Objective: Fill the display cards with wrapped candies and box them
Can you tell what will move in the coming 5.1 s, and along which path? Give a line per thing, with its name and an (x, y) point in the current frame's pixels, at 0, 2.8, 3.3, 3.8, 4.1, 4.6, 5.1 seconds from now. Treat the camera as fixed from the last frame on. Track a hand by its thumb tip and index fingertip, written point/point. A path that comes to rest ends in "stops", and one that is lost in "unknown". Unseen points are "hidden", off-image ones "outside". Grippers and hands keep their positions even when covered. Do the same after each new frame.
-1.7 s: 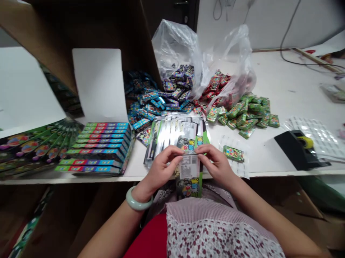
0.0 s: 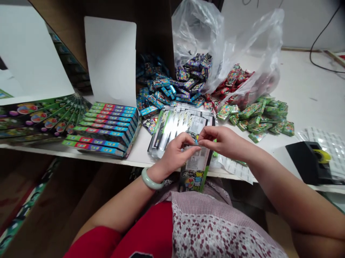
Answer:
black and green printed candy carton: (194, 168) hidden hidden (182, 133) stops
green wrapped candy: hidden hidden hidden (221, 151) (223, 158) (216, 155) (209, 166)

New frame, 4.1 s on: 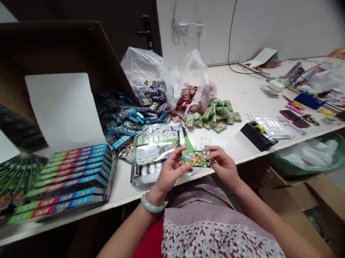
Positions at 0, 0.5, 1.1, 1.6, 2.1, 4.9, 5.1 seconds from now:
black and green printed candy carton: (157, 151) (157, 151) (158, 152) (166, 148) (162, 153) hidden (166, 154)
green wrapped candy: (196, 158) (190, 158) (189, 170) (188, 133) (184, 150) hidden hidden
left hand: (191, 165)/(186, 147) (184, 161)/(180, 150) (176, 162)/(171, 146) (162, 163)/(161, 138) (158, 168)/(157, 143) unknown
right hand: (211, 159)/(207, 160) (205, 163)/(199, 163) (198, 178)/(189, 155) (191, 144)/(189, 124) (193, 156)/(178, 140) (179, 94)/(181, 92) (182, 106)/(181, 99)

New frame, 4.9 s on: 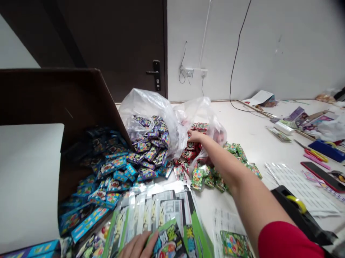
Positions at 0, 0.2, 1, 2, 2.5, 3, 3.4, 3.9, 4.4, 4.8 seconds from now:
black and green printed candy carton: hidden outside (165, 257) (166, 257) outside outside outside outside outside outside
red wrapped candy: hidden hidden (185, 167) (230, 201) (228, 202) outside hidden hidden hidden hidden
purple wrapped candy: hidden hidden hidden hidden hidden hidden hidden (161, 168) (175, 195) (181, 215)
right hand: (186, 139)/(187, 135) (189, 156)/(188, 145) (185, 159)/(189, 152) (232, 194)/(225, 189) (230, 210)/(226, 189) outside outside (161, 172)/(158, 163) (176, 192)/(176, 184) (191, 229)/(195, 215)

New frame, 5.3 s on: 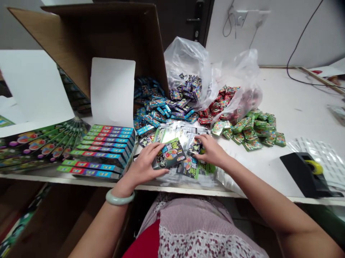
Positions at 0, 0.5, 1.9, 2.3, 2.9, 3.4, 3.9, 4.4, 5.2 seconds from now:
black and green printed candy carton: (168, 155) (175, 160) (165, 152) (163, 153) (170, 156) (175, 157) (189, 168) (186, 183) (187, 180)
purple wrapped candy: (196, 147) (197, 158) hidden hidden hidden hidden hidden hidden hidden
blue wrapped candy: hidden hidden (199, 129) (192, 142) (193, 147) (190, 150) hidden hidden hidden
left hand: (166, 168)/(166, 144) (170, 173)/(172, 148) (162, 164)/(160, 142) (162, 165)/(160, 143) (167, 170)/(167, 144) (171, 173)/(170, 146) (182, 172)/(175, 151) (178, 164)/(178, 158) (183, 165)/(181, 167)
right hand: (196, 153)/(195, 135) (202, 165)/(187, 151) (205, 129)/(204, 120) (202, 145)/(201, 143) (199, 158)/(190, 138) (191, 168)/(188, 147) (201, 161)/(204, 150) (200, 167)/(200, 159) (195, 164)/(198, 168)

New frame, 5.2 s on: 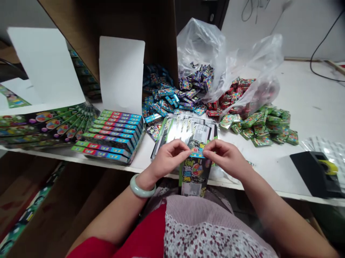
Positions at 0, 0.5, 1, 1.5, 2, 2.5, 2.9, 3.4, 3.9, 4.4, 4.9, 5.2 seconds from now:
black and green printed candy carton: (195, 168) (196, 167) (198, 165) (198, 164) (202, 165) (195, 164) (193, 164) (133, 138) (84, 138) (97, 147) (102, 145) (102, 145)
left hand: (192, 153)/(189, 155) (192, 154)/(191, 157) (190, 156)/(191, 154) (190, 153)/(189, 149) (194, 155)/(194, 152) (197, 155)/(192, 152) (187, 157)/(185, 147) (154, 173)/(160, 174) (105, 162)/(102, 155) (103, 164)/(98, 157) (90, 149)/(91, 146) (133, 146)/(134, 138)
right hand: (203, 154)/(206, 157) (206, 159)/(207, 158) (211, 158)/(207, 155) (244, 148)/(245, 149) (228, 151)/(230, 151) (196, 151)/(201, 150) (202, 148)/(201, 148) (155, 138)/(153, 135) (102, 138)/(89, 127) (114, 151)/(104, 148) (116, 159)/(107, 158) (183, 135)/(180, 133)

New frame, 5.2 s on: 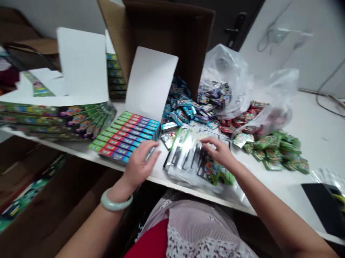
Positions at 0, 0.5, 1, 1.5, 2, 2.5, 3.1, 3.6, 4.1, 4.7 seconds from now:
black and green printed candy carton: (213, 168) (209, 160) (230, 154) (226, 150) (219, 179) (227, 199) (231, 201) (229, 203) (227, 203) (228, 198)
left hand: (158, 151)/(160, 144) (210, 174)/(208, 150) (211, 149)/(214, 140) (205, 146)/(207, 140) (210, 154)/(206, 144) (215, 177)/(216, 160) (220, 169)/(219, 166) (224, 166)/(219, 167) (220, 177)/(222, 174) (214, 169)/(214, 168)
right hand: (203, 147)/(200, 144) (210, 149)/(213, 141) (240, 150)/(235, 150) (238, 151)/(237, 133) (224, 177)/(221, 172) (235, 183)/(234, 167) (240, 176)/(240, 176) (235, 170)/(234, 171) (238, 181)/(238, 180) (248, 167)/(242, 161)

